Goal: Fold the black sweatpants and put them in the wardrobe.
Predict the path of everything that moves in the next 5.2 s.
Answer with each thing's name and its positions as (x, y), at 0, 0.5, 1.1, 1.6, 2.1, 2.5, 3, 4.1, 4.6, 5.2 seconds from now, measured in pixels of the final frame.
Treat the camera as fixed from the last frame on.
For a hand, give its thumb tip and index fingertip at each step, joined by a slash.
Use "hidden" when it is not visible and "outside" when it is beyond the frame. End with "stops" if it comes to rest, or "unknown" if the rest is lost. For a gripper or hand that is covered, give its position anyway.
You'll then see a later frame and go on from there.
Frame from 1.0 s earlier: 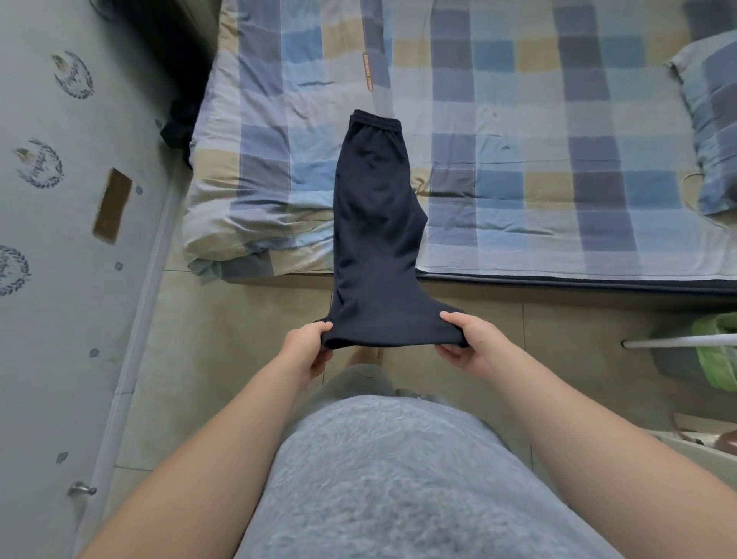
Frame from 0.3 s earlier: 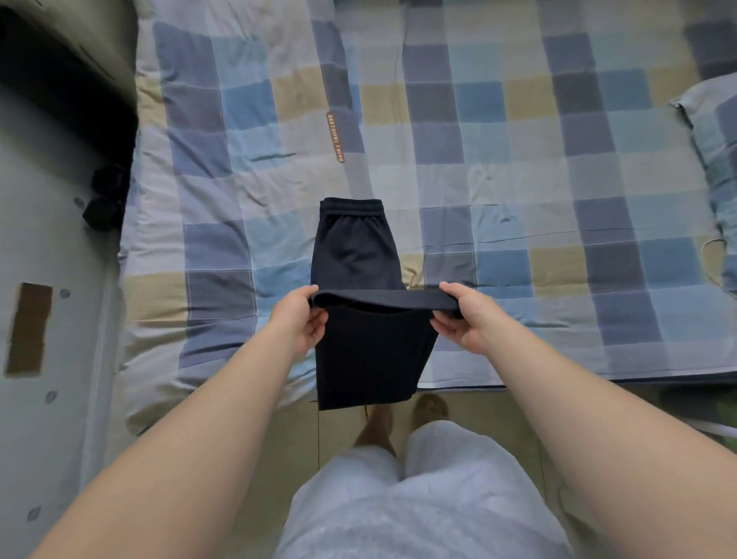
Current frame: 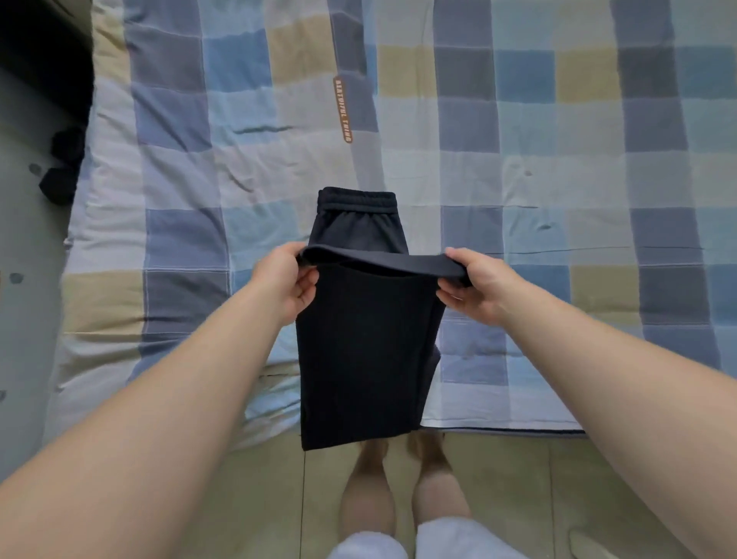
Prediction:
black sweatpants: (366, 323) (362, 309) (362, 309) (362, 339) (375, 330) (427, 389) (458, 432) (413, 309) (421, 314) (502, 453)
left hand: (309, 254)/(316, 252) (324, 214)/(332, 232) (325, 399)/(330, 410) (330, 395)/(312, 403) (346, 403)/(342, 408) (399, 464)/(384, 475) (375, 477)/(361, 495) (387, 316)/(344, 280) (396, 306)/(368, 291) (443, 379)/(417, 371)
right hand: (441, 254)/(445, 260) (429, 208)/(420, 221) (433, 358)/(423, 370) (400, 398)/(409, 399) (452, 410)/(449, 405) (527, 465)/(523, 457) (536, 490)/(539, 489) (459, 330)/(480, 318) (446, 324)/(444, 332) (542, 444)/(529, 446)

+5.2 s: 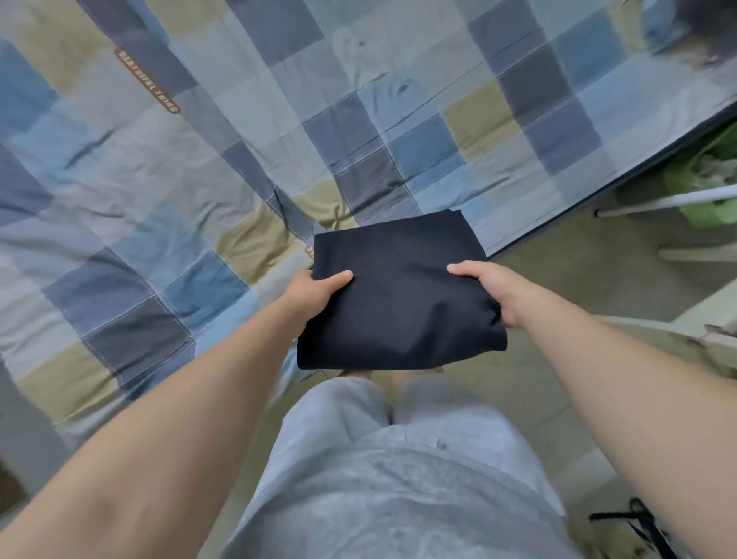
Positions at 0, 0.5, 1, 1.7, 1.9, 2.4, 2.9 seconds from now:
black sweatpants: (400, 294) (617, 385) outside outside outside outside outside
left hand: (354, 270)/(339, 276) (557, 325)/(518, 310) outside outside outside outside outside
right hand: (446, 271)/(442, 278) (728, 420)/(683, 389) outside outside outside outside outside

